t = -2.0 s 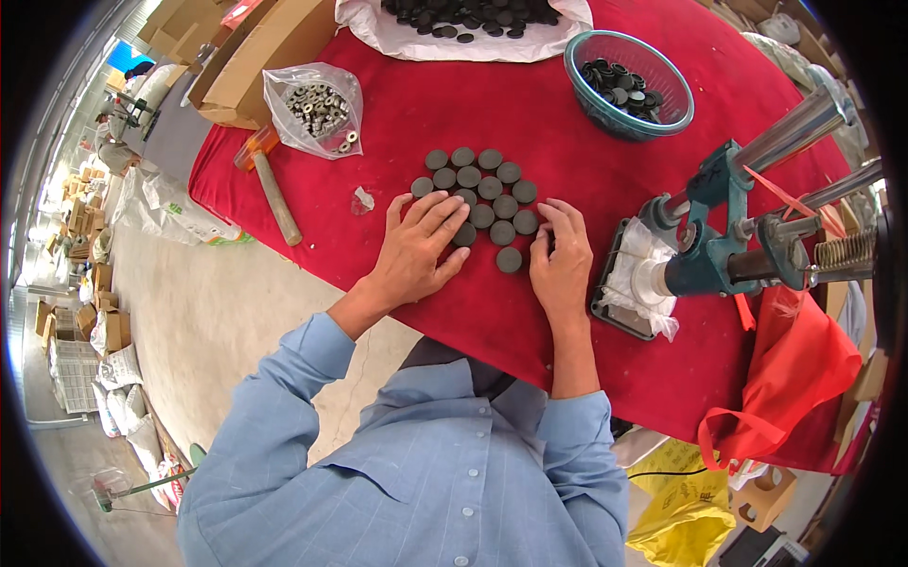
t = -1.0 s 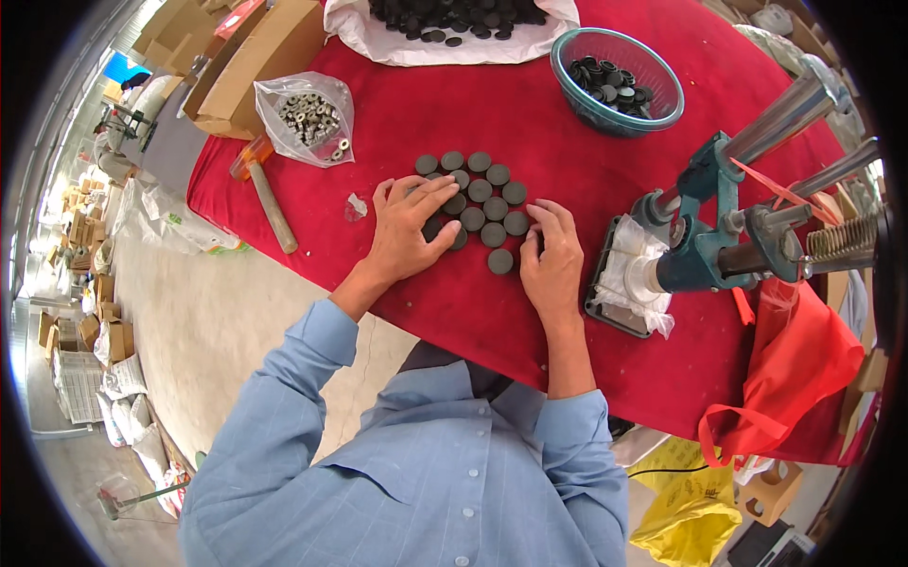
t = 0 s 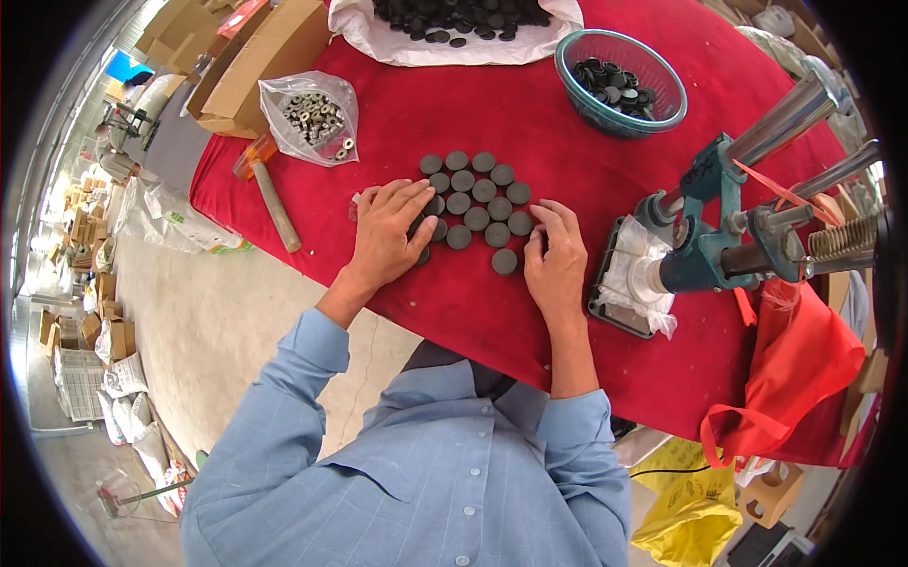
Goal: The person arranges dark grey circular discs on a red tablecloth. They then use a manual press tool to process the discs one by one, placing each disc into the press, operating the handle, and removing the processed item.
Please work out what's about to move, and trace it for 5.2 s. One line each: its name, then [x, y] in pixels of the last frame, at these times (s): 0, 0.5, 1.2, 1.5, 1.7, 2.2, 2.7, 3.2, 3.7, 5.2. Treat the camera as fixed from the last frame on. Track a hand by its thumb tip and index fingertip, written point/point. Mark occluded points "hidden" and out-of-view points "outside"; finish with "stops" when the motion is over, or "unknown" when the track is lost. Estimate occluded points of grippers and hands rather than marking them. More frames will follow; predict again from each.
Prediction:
cluster of dark grey discs: [468, 207] [479, 205] [470, 204] [470, 205] [470, 206] [468, 200] [474, 200] [476, 201] [476, 200] [507, 209]
left hand: [430, 220]/[431, 190] [483, 211]/[485, 168] [462, 259]/[473, 226] [474, 260]/[482, 225] [475, 257]/[483, 221] [448, 264]/[410, 171] [468, 249]/[445, 169] [486, 270]/[487, 215] [484, 269]/[478, 210] [399, 258]/[381, 224]
right hand: [540, 234]/[536, 209] [539, 233]/[536, 208] [539, 233]/[537, 209] [540, 233]/[538, 209] [532, 242]/[535, 206] [508, 249]/[540, 199] [555, 224]/[566, 202] [557, 227]/[564, 204] [542, 255]/[536, 226] [574, 223]/[549, 180]

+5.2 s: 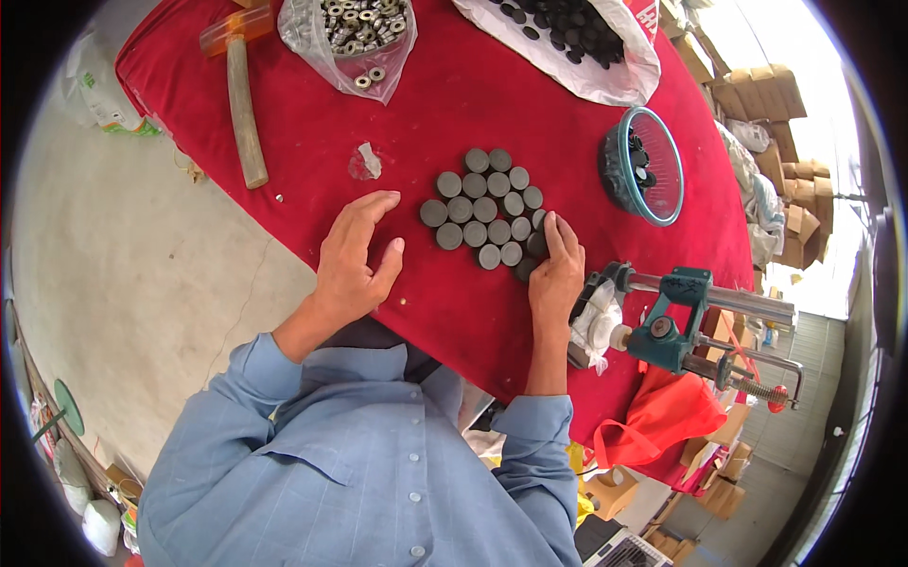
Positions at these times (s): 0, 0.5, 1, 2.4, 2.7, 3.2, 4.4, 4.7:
left hand: [395, 241]/[395, 198] [396, 246]/[399, 202] [395, 247]/[400, 205] [399, 249]/[401, 207] [398, 249]/[401, 208] [398, 245]/[402, 205] [456, 246]/[470, 141] [476, 211]/[496, 145]
right hand: [553, 257]/[552, 213] [551, 240]/[543, 199] [523, 249]/[514, 210] [508, 205]/[494, 175] [497, 205]/[485, 176] [472, 228]/[459, 193] [543, 263]/[564, 239] [538, 260]/[555, 238]

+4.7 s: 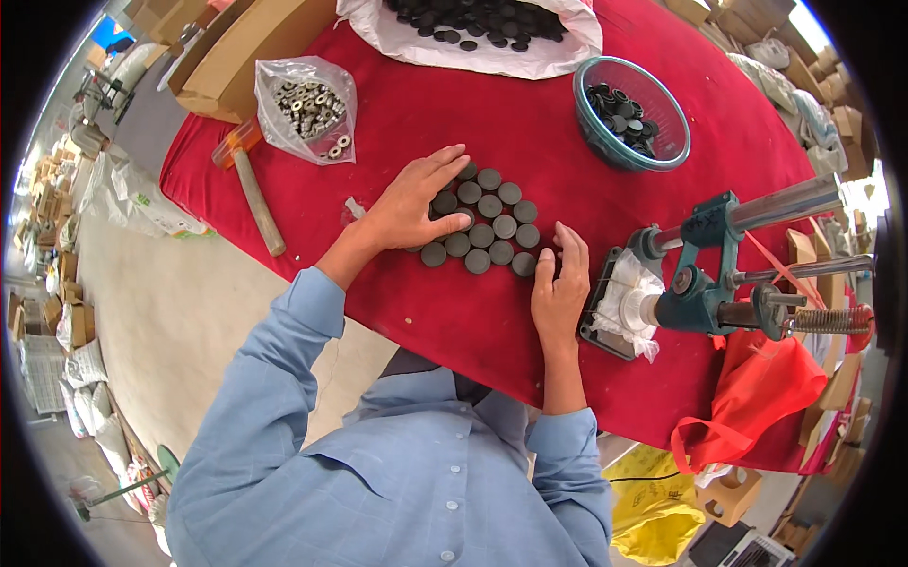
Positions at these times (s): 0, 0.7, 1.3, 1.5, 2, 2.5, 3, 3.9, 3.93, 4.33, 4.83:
cluster of dark grey discs: [480, 220] [481, 220] [470, 218] [479, 221] [490, 242] stops
left hand: [466, 225]/[464, 160] [459, 229]/[472, 175] [429, 194]/[432, 158] [467, 188]/[476, 160] [479, 197]/[496, 171] [527, 214]/[540, 205] [419, 287]/[429, 263] [432, 302]/[450, 274] [434, 303]/[451, 273] [442, 312]/[461, 278] [444, 305]/[455, 265]
right hand: [547, 253]/[558, 226] [548, 251]/[557, 226] [550, 249]/[557, 225] [553, 249]/[560, 226] [559, 249]/[568, 220] [564, 248]/[570, 217] [556, 253]/[558, 221] [560, 254]/[566, 229] [560, 254]/[566, 228] [561, 252]/[566, 228] [553, 243]/[556, 205]

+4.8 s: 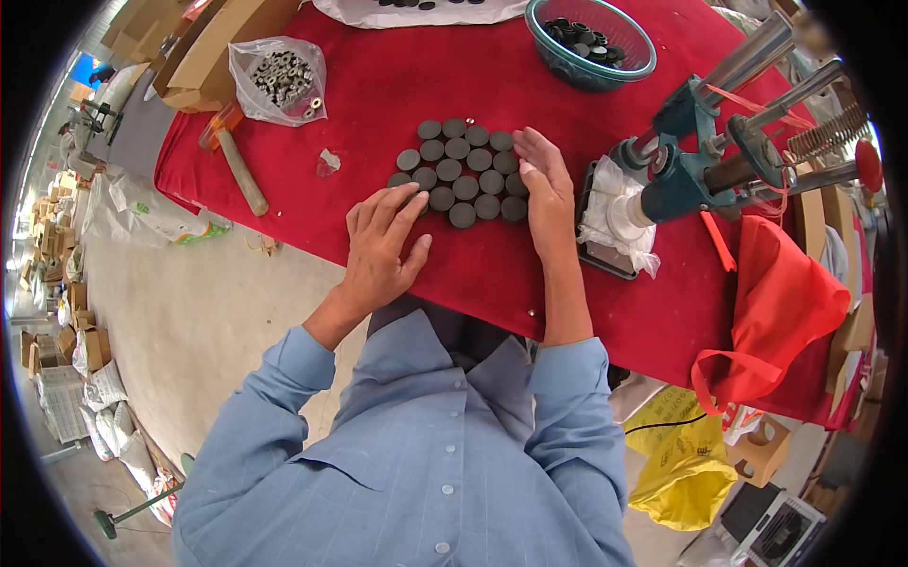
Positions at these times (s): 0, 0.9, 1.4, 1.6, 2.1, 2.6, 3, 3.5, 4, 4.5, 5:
press lever with red knob: hidden hidden hidden hidden hidden hidden hidden hidden [856, 280] [703, 400] [841, 304]
dark grey disc: hidden hidden hidden hidden [514, 210] [495, 226] [598, 215] [594, 210] hidden hidden hidden
dark grey disc: hidden hidden hidden hidden [499, 203] [499, 203] [499, 203] [499, 203] [499, 203] [484, 216] [609, 217]
left hand: [423, 240]/[427, 195] [438, 228]/[422, 175] [466, 231]/[417, 143] [466, 228]/[422, 140] [423, 238]/[413, 204] [500, 245]/[487, 194] [605, 235]/[601, 181] [620, 230]/[614, 179] [568, 223]/[567, 191] [489, 237]/[502, 209] [606, 231]/[607, 162]
right hand: [527, 164]/[526, 129] [552, 159]/[551, 133] [492, 155]/[505, 123] [503, 147]/[513, 121] [540, 256]/[550, 223] [534, 260]/[539, 232] [604, 302]/[603, 281] [869, 215]/[859, 166] [869, 289]/[862, 231] [695, 425]/[692, 386] [865, 297]/[831, 251]

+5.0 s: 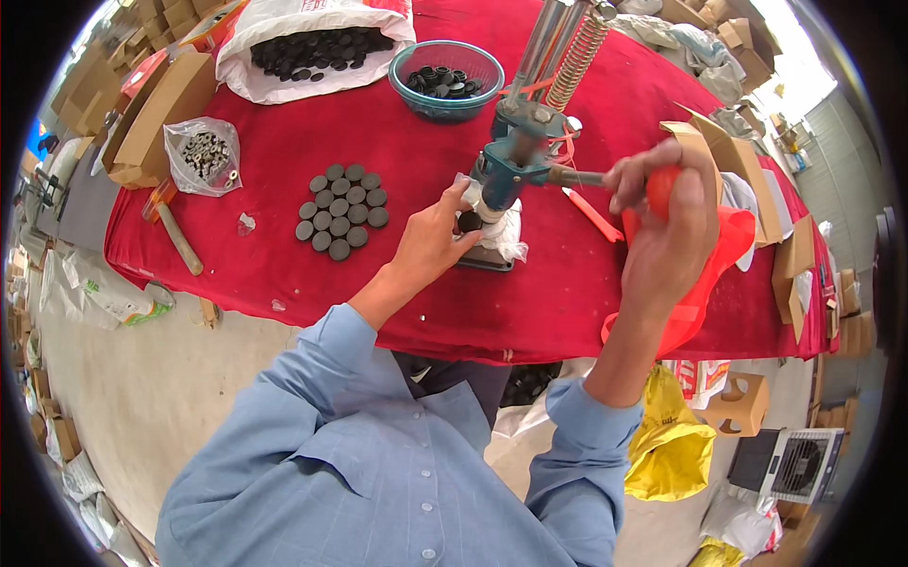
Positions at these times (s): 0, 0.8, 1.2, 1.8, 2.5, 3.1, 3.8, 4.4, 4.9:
press lever with red knob: [664, 191] [650, 252] [627, 291] [607, 316] [653, 241] [577, 339] [663, 207] [634, 280] [593, 329]
dark grey disc: [377, 217] [377, 217] [377, 217] [384, 230] [471, 214] hidden hidden hidden hidden
dark grey disc: [339, 249] [339, 249] [339, 249] [339, 249] [339, 249] [333, 262] [468, 216] hidden hidden
dark grey disc: [357, 237] [357, 237] [357, 237] [357, 237] [357, 237] [357, 237] [357, 237] [357, 237] [349, 257]
left hand: [478, 236]/[464, 177] [490, 233]/[473, 183] [476, 229]/[466, 190] [399, 241]/[401, 216] [488, 229]/[477, 183] [351, 276]/[348, 253] [472, 231]/[464, 191] [473, 231]/[459, 197] [371, 270]/[366, 242]
right hand: [693, 173]/[645, 158] [679, 245]/[642, 215] [640, 306]/[617, 270] [622, 320]/[598, 282] [682, 234]/[640, 209] [581, 355]/[568, 319] [686, 189]/[639, 178] [652, 287]/[620, 252] [602, 343]/[582, 304]

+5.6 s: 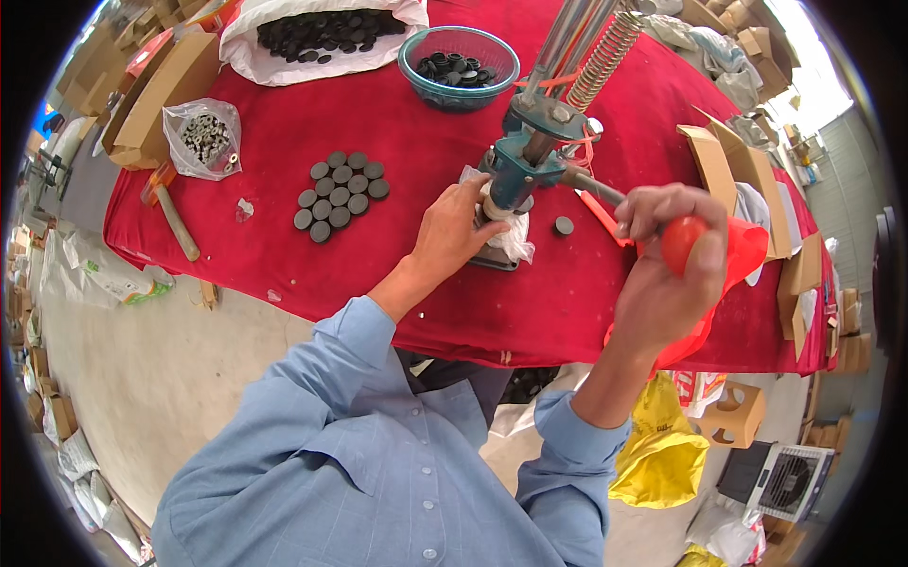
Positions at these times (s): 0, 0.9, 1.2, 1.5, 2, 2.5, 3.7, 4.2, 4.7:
cluster of dark grey discs: [339, 191] [339, 191] [344, 185] [369, 189] [395, 207] stops
press lever with red knob: [685, 244] [590, 354] [580, 353] [583, 353] [616, 334] [695, 149] [632, 313] [692, 177] [691, 183]
dark grey disc: hidden hidden hidden hidden [383, 140] [456, 191] hidden hidden hidden
dark grey disc: hidden hidden hidden [376, 144] [412, 147] [412, 147] [410, 147] [461, 200] [480, 207]
left hand: [502, 224]/[487, 176] [470, 226]/[457, 183] [346, 194]/[323, 158] [387, 198]/[372, 156] [385, 151]/[389, 129] [453, 205]/[450, 165] [419, 154]/[413, 144] [467, 213]/[459, 162] [499, 224]/[487, 172]
right hand: [715, 237]/[658, 207] [595, 373]/[577, 326] [582, 374]/[567, 332] [585, 370]/[566, 331] [625, 347]/[594, 303] [717, 119]/[658, 136] [646, 320]/[602, 283] [724, 148]/[653, 157] [718, 157]/[655, 165]

